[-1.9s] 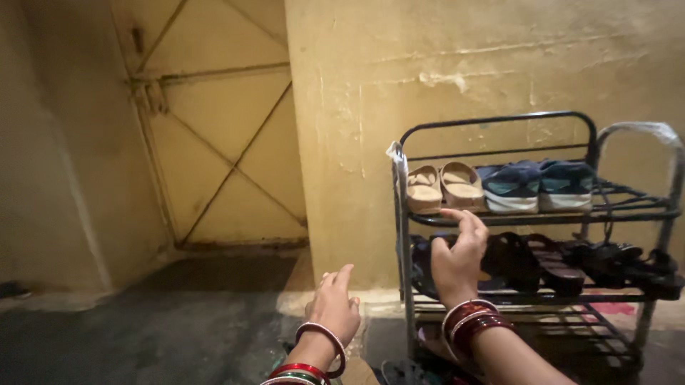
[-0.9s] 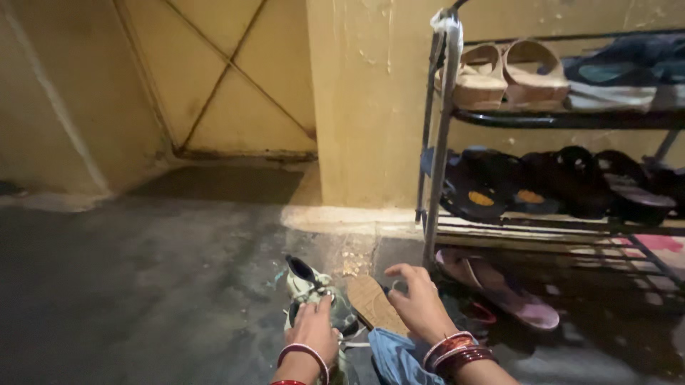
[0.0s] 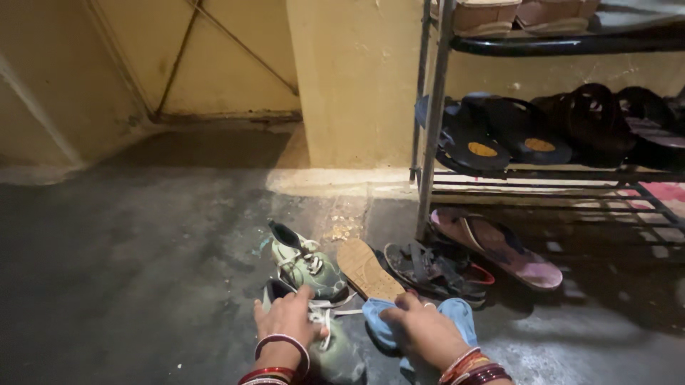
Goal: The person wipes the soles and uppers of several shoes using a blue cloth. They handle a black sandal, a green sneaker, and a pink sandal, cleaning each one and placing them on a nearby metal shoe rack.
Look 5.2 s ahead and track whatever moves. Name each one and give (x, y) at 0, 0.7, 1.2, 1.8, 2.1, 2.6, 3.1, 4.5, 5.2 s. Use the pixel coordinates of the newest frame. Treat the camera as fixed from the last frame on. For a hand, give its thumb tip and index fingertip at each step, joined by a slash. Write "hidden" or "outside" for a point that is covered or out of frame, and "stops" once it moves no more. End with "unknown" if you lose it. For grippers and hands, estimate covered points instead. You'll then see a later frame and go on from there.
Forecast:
blue cloth: (417, 326) (370, 317) (352, 324) (371, 320) (371, 308) (357, 322) (376, 296) (333, 332) (335, 332)
green sneaker with white laces: (323, 340) (339, 344) (334, 352) (341, 342) (343, 340) (338, 345) (338, 336) (319, 350) (322, 349)
left hand: (325, 332)/(310, 299) (340, 321)/(315, 311) (327, 314)/(325, 314) (328, 315)/(327, 317) (327, 314)/(326, 314) (327, 317)/(324, 316) (327, 355)/(319, 314) (286, 310)/(302, 300) (270, 280)/(308, 295)
right hand: (405, 336)/(383, 316) (394, 292)/(390, 261) (349, 355)/(341, 314) (386, 341)/(368, 302) (383, 323)/(373, 283) (366, 353)/(346, 314) (395, 325)/(382, 284) outside/(312, 344) (344, 380)/(316, 338)

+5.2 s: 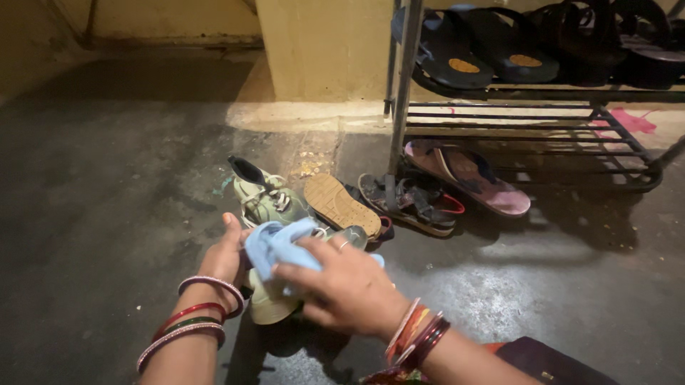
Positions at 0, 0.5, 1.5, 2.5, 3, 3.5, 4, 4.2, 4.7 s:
blue cloth: (289, 248) (354, 220) (340, 219) (352, 193) (360, 239) (349, 191) (362, 267) (360, 206) (359, 184)
green sneaker with white laces: (289, 282) (302, 272) (298, 270) (301, 241) (307, 236) (317, 244) (314, 252) (320, 250) (349, 267)
left hand: (228, 215)/(273, 232) (283, 254)/(277, 227) (286, 265)/(285, 245) (268, 215)/(271, 200) (278, 213)/(281, 197) (289, 211)/(296, 199) (284, 218)/(287, 202) (288, 218)/(294, 204) (326, 222)/(337, 211)
right hand: (310, 308)/(278, 268) (378, 255)/(363, 229) (355, 259)/(343, 228) (349, 222)/(345, 183) (353, 260)/(345, 226) (347, 219)/(345, 178) (359, 267)/(349, 236) (361, 225)/(353, 187) (373, 216)/(350, 184)

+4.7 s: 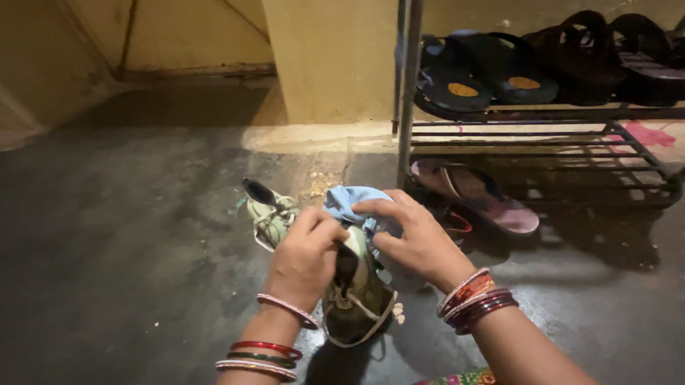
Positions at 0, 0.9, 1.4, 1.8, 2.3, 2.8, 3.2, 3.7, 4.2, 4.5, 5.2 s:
blue cloth: (359, 209) (347, 248) (350, 253) (340, 263) (345, 256) (352, 263) (354, 272) stops
green sneaker with white laces: (353, 287) (313, 263) (306, 272) (292, 280) (293, 293) (292, 288) (296, 242) (353, 215) (408, 202) (448, 204) (542, 200)
left hand: (332, 242)/(342, 232) (299, 237)/(291, 226) (278, 238)/(269, 228) (263, 247)/(255, 239) (244, 266)/(234, 265) (245, 255)/(247, 254) (227, 227)/(229, 224) (311, 222)/(308, 219) (409, 220)/(393, 219) (466, 218)/(444, 222) (565, 206)/(520, 188)
right hand: (377, 237)/(354, 206) (350, 279)/(338, 239) (358, 280)/(349, 244) (349, 306)/(339, 267) (358, 297)/(345, 266) (371, 301)/(356, 275) (374, 261)/(372, 244) (407, 198)/(393, 202) (422, 215)/(415, 205) (467, 212)/(454, 208) (565, 189)/(542, 192)

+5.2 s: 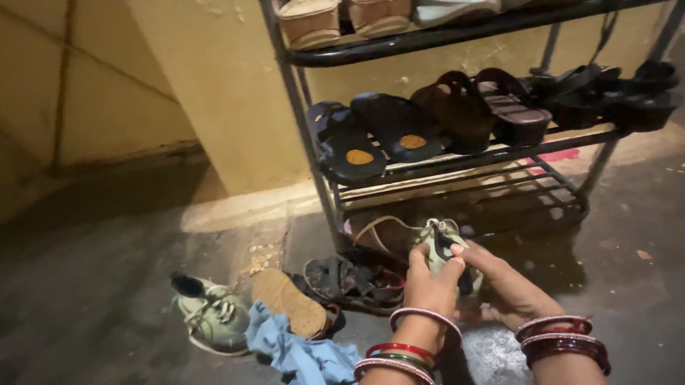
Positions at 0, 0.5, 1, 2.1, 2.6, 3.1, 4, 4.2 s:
green sneaker with white laces: (445, 252) (477, 242) (495, 220) (572, 187) (572, 176) (569, 184) (560, 189) (560, 189)
pink flip-flop: (383, 235) (383, 235) (383, 235) (383, 235) (383, 235) (383, 235) (393, 243) (397, 243)
left hand: (461, 259)/(427, 241) (474, 266)/(441, 244) (454, 254)/(438, 236) (481, 229)/(465, 207) (484, 221)/(467, 197) (444, 214)/(430, 191) (355, 231)/(344, 209) (341, 241)/(328, 217)
right hand: (458, 243)/(448, 242) (492, 241)/(497, 232) (513, 222)/(526, 221) (590, 204)/(599, 197) (581, 191)/(600, 179) (576, 213)/(588, 213) (426, 236)/(424, 230) (435, 223)/(428, 219)

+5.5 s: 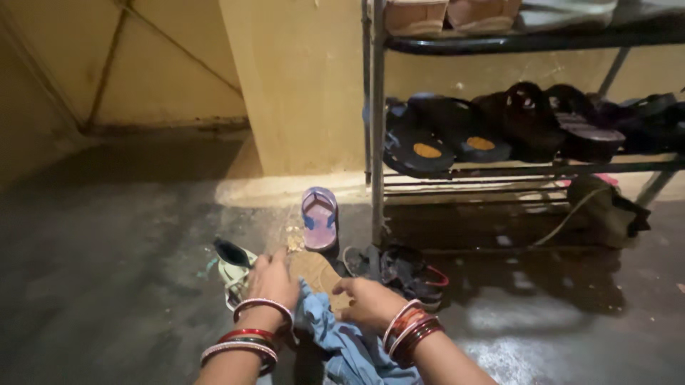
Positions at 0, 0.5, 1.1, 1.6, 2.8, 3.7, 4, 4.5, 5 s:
blue cloth: (345, 344) (322, 333) (369, 307) (349, 293) (441, 282) (439, 313) (441, 301) (423, 309) (417, 310)
green sneaker with white laces: (238, 273) (241, 273) (256, 296) (252, 308) (383, 313) (389, 335) (390, 334) (386, 346) (380, 354)
left hand: (293, 276)/(284, 248) (270, 316)/(275, 287) (245, 282)/(251, 262) (235, 292)/(230, 279) (382, 307)/(376, 286) (393, 340)/(384, 316) (392, 341)/(382, 318) stops
right hand: (339, 318)/(338, 291) (343, 351)/(330, 319) (388, 303)/(399, 289) (367, 296)/(378, 282) (443, 246)/(449, 244) (443, 323)/(418, 297) (446, 310)/(427, 281) (430, 323)/(409, 301) (411, 334)/(397, 311)

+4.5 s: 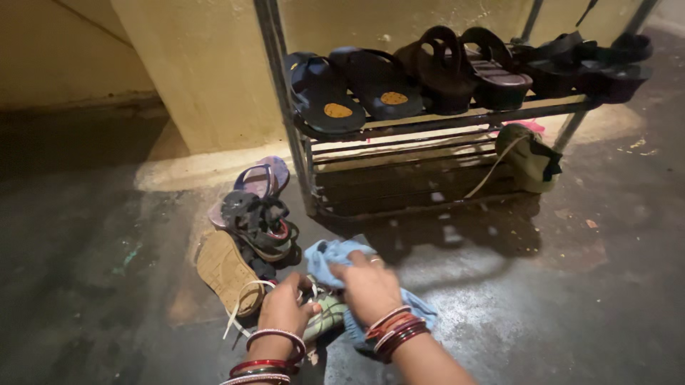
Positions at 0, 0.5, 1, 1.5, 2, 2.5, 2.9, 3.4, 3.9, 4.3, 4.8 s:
blue cloth: (345, 273) (336, 275) (363, 264) (334, 277) (342, 264) (348, 260) (305, 254) (300, 255) (285, 249) (319, 238) (294, 243)
green sneaker with white laces: (321, 312) (315, 321) (325, 299) (310, 309) (313, 306) (316, 296) (307, 309) (298, 301) (287, 293) (293, 276) (281, 294)
left hand: (318, 310)/(305, 287) (315, 306)/(302, 286) (323, 305)/(310, 284) (310, 340)/(310, 297) (311, 327)/(305, 286) (311, 320)/(304, 281) (290, 279)/(292, 261) (266, 252)/(288, 269) (254, 238)/(273, 242) (266, 236)/(279, 244) (259, 233)/(272, 237)
right hand: (351, 286)/(330, 266) (329, 300)/(316, 278) (372, 278)/(355, 258) (339, 303)/(322, 276) (350, 284)/(333, 251) (366, 281)/(352, 259) (326, 294)/(303, 265) (303, 281)/(299, 266) (288, 288)/(282, 273) (321, 252)/(321, 239) (295, 286)/(286, 272)

